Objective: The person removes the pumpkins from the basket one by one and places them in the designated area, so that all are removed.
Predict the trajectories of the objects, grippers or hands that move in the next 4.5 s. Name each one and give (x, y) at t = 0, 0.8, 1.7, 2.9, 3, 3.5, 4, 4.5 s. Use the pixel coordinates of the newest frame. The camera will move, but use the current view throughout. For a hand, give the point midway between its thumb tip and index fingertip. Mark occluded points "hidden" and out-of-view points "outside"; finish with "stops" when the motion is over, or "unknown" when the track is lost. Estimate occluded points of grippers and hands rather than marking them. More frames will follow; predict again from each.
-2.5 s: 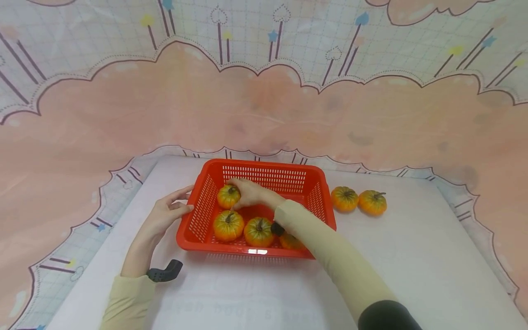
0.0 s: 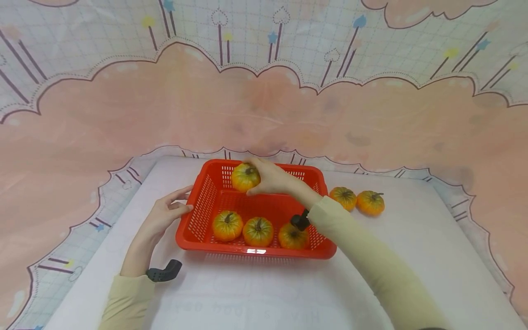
small orange pumpkin: (245, 177) (268, 166) (303, 167) (340, 179) (343, 181) (354, 189) (363, 193) (373, 196)
right hand: (239, 177) (260, 167) (295, 167) (333, 179) (336, 181) (347, 187) (356, 192) (367, 194)

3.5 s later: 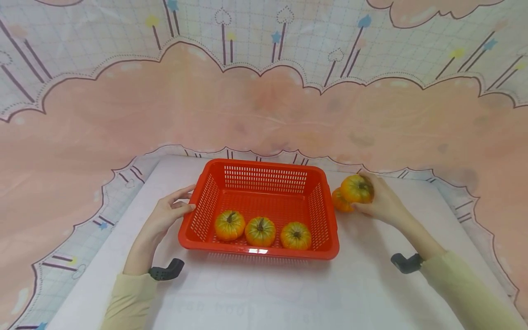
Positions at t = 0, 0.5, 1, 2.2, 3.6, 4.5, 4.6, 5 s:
small orange pumpkin: (357, 190) (366, 193) (376, 197) (401, 197) (400, 208) stops
right hand: (350, 188) (359, 193) (370, 194) (397, 195) (397, 208) (398, 207) (399, 207) (404, 204)

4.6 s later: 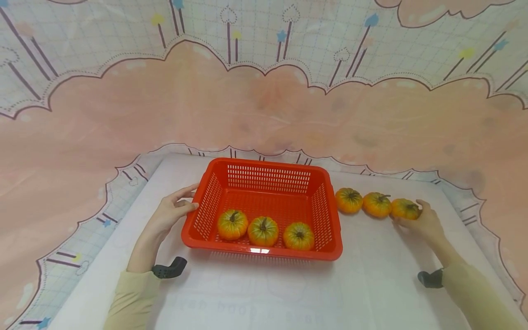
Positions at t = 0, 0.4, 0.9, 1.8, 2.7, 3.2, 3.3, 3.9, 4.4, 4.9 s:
right hand: (403, 209) (408, 206) (407, 193) (384, 176) (349, 170) (331, 168) (328, 168) (305, 170) (286, 171) (267, 176)

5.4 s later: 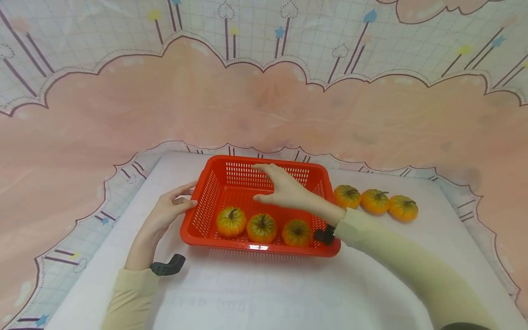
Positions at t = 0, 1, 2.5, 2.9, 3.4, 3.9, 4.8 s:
small orange pumpkin: (231, 221) (231, 221) (228, 223) (228, 222) (228, 220) (230, 215) (251, 206)
right hand: (247, 182) (222, 196) (216, 222) (218, 224) (218, 221) (220, 216) (241, 209)

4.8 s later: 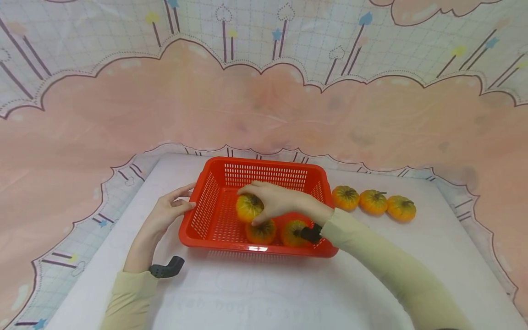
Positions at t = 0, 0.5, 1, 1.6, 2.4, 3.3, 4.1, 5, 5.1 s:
small orange pumpkin: (250, 207) (269, 197) (287, 193) (311, 192) (336, 194) (352, 204) (353, 214) (352, 218) (352, 218)
right hand: (239, 210) (257, 199) (276, 194) (299, 191) (325, 194) (342, 202) (343, 211) (343, 216) (343, 216)

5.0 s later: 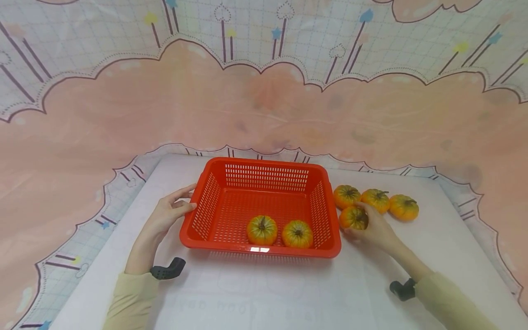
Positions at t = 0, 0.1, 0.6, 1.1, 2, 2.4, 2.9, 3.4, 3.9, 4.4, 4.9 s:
right hand: (344, 215) (345, 216) (346, 214) (348, 209) (346, 193) (340, 185) (331, 180) (318, 176) (302, 178) (288, 184) (273, 194)

